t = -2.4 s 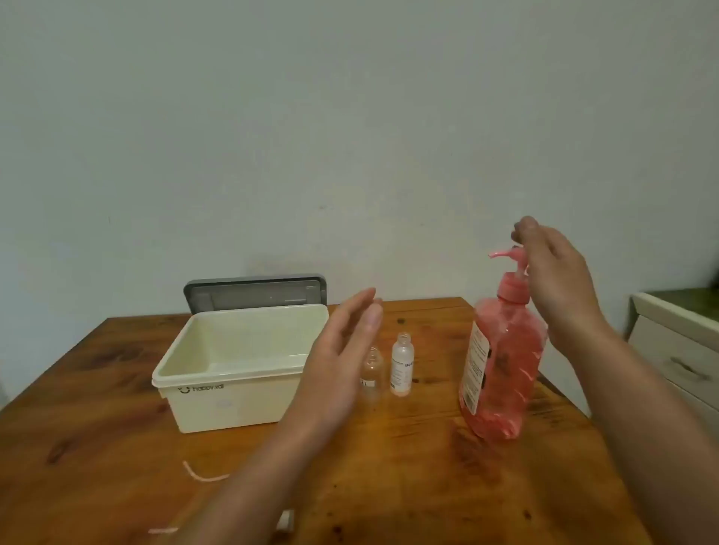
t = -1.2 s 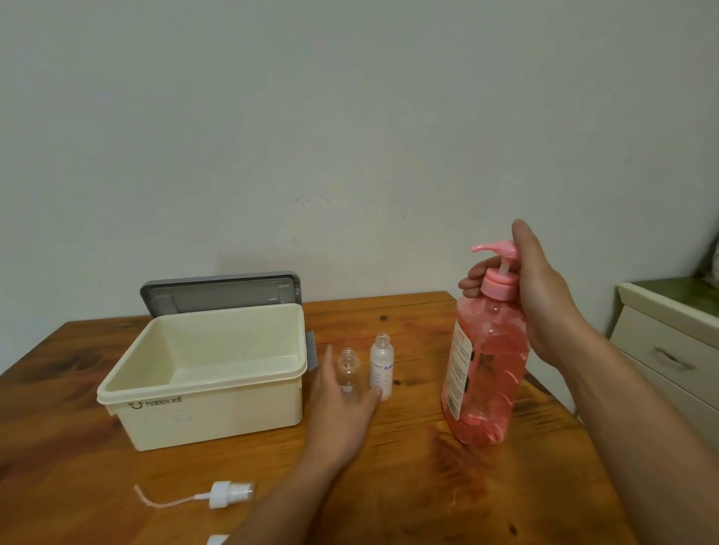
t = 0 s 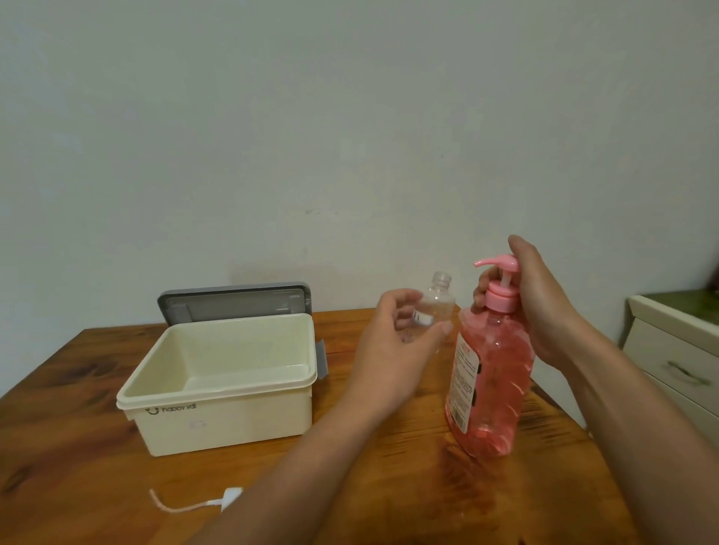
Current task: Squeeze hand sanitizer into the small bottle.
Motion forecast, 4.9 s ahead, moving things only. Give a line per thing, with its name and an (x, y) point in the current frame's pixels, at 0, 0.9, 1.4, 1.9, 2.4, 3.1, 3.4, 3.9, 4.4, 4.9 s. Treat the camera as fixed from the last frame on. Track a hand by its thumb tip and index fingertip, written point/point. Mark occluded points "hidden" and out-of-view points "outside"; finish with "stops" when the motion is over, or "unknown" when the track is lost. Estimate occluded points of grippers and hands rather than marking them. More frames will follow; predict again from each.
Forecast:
small clear plastic bottle: (431, 308) (456, 279) (452, 285) stops
left hand: (449, 320)/(421, 288) (464, 284)/(446, 259) (460, 306)/(441, 264) (461, 305)/(445, 266) (457, 309)/(442, 266) (453, 308)/(436, 272) (454, 307)/(437, 271) (451, 304)/(432, 268) (446, 306)/(428, 275) (450, 305)/(429, 275)
right hand: (507, 238)/(478, 285) (501, 245)/(474, 286) (497, 259)/(474, 282) (499, 259)/(474, 280) (498, 255)/(474, 279) (495, 257)/(475, 280) (494, 248)/(472, 276) (495, 253)/(474, 276) stops

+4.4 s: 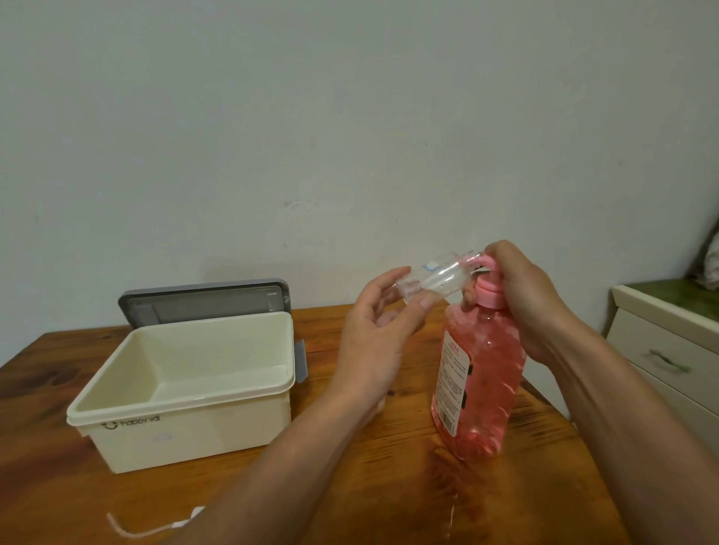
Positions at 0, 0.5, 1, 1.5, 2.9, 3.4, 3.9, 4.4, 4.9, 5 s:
left hand: (432, 303)/(413, 270) (436, 302)/(414, 270) (432, 299)/(416, 267) (425, 296)/(415, 274) (422, 301)/(410, 281) (422, 301)/(411, 282) (425, 303)/(413, 282) (424, 299)/(416, 281) (416, 297)/(413, 281) (418, 298)/(413, 282)

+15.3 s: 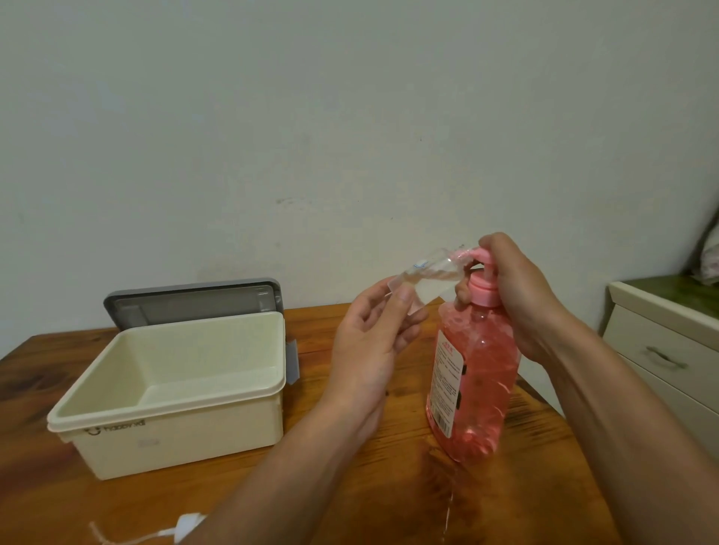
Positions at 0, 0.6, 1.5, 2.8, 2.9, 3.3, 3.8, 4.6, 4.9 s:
left hand: (412, 290)/(403, 279) (419, 305)/(408, 283) stops

